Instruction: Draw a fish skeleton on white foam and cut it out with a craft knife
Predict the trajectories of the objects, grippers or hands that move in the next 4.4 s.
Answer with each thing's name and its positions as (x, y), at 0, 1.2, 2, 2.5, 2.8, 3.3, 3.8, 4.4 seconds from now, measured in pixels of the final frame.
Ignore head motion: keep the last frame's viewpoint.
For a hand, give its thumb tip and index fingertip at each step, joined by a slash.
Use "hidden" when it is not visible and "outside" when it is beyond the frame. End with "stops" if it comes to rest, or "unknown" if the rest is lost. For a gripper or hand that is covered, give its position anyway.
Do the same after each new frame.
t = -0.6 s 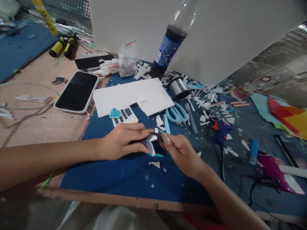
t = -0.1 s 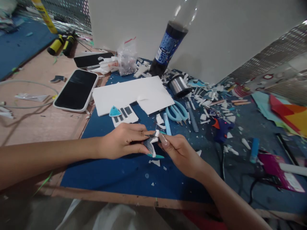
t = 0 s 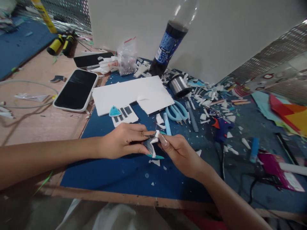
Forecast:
small white foam cutout with gray and teal pieces: (153, 146) (153, 151) (153, 153) (153, 153) (152, 142) (150, 130) (149, 136) (150, 140)
craft knife with dark handle: (157, 137) (158, 144) (157, 148) (157, 150) (157, 143) (172, 124) (165, 129) (161, 130)
left hand: (152, 152)/(154, 146) (151, 156)/(168, 140) (150, 158)/(170, 142) (151, 158)/(170, 141) (150, 148)/(165, 131) (150, 138)/(154, 121) (149, 140)/(159, 126) (149, 143)/(161, 131)
right hand: (159, 139)/(166, 152) (158, 143)/(170, 157) (155, 146)/(166, 159) (153, 145)/(162, 159) (159, 145)/(163, 159) (168, 129)/(166, 118) (170, 129)/(172, 145) (164, 134)/(165, 146)

